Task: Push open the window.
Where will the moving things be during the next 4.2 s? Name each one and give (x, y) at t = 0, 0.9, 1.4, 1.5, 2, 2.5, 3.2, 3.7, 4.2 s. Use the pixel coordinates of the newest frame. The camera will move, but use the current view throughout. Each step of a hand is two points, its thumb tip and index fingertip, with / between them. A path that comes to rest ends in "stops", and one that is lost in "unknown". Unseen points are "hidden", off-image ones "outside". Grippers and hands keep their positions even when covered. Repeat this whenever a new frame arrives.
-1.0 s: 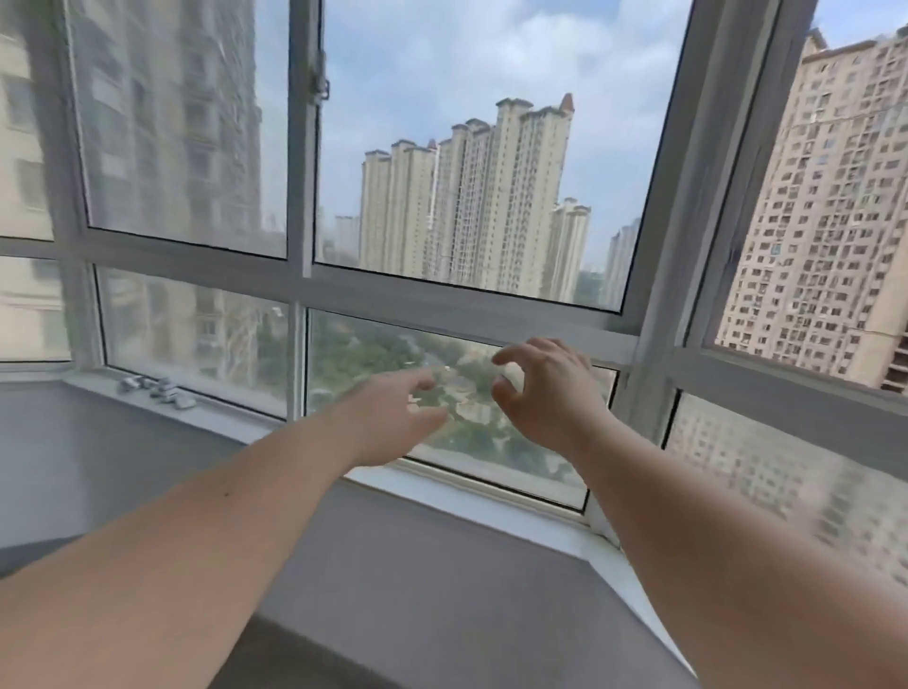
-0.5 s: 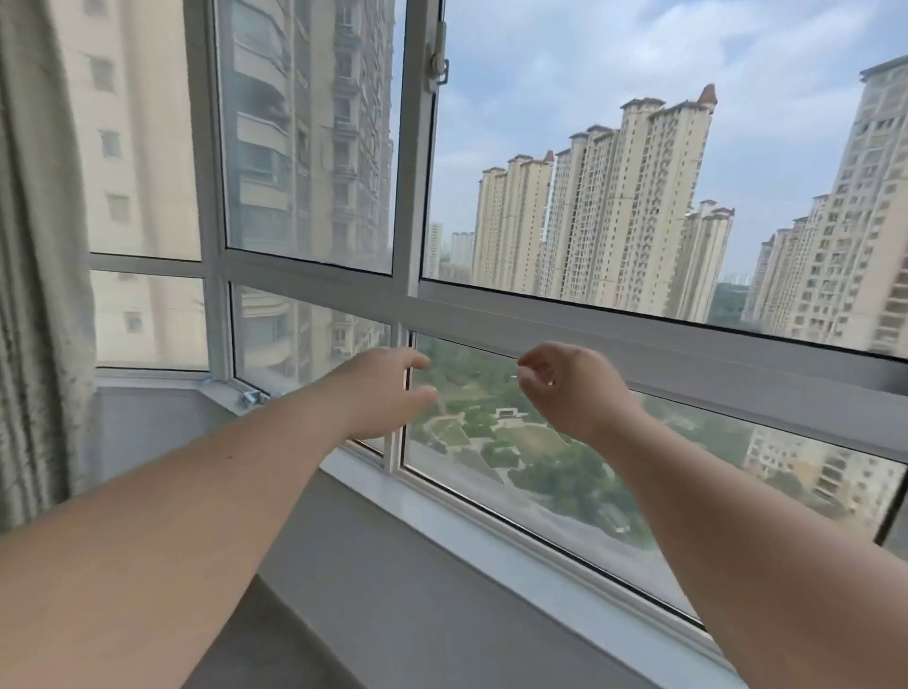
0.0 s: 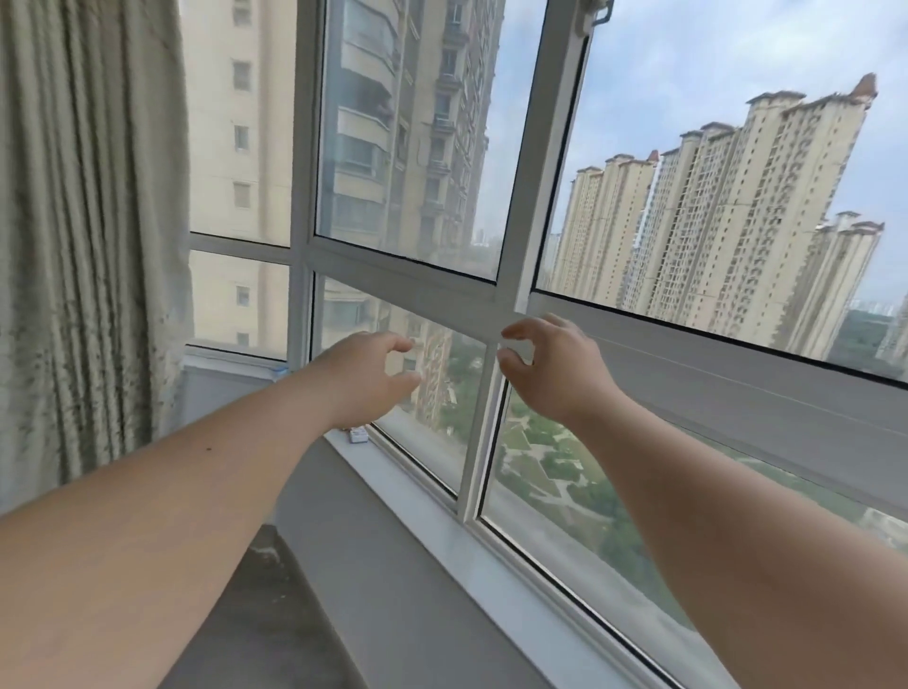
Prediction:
sliding glass window pane with grey frame: (423, 135) (423, 135) (423, 135) (423, 135) (405, 164) (420, 169) (482, 171) (523, 169) (580, 170)
left hand: (424, 367)/(417, 335) (361, 258)/(359, 240) (368, 220)/(357, 195) (368, 209)/(356, 185) (380, 214)/(369, 197) (391, 216)/(379, 198) (468, 253)/(459, 215) (450, 249)/(441, 214) (460, 226)/(450, 207)
right hand: (502, 343)/(500, 329) (395, 244)/(401, 220) (381, 215)/(383, 187) (381, 208)/(386, 178) (391, 214)/(399, 185) (407, 217)/(417, 188) (452, 223)/(465, 204) (454, 227)/(469, 200) (489, 234)/(505, 199)

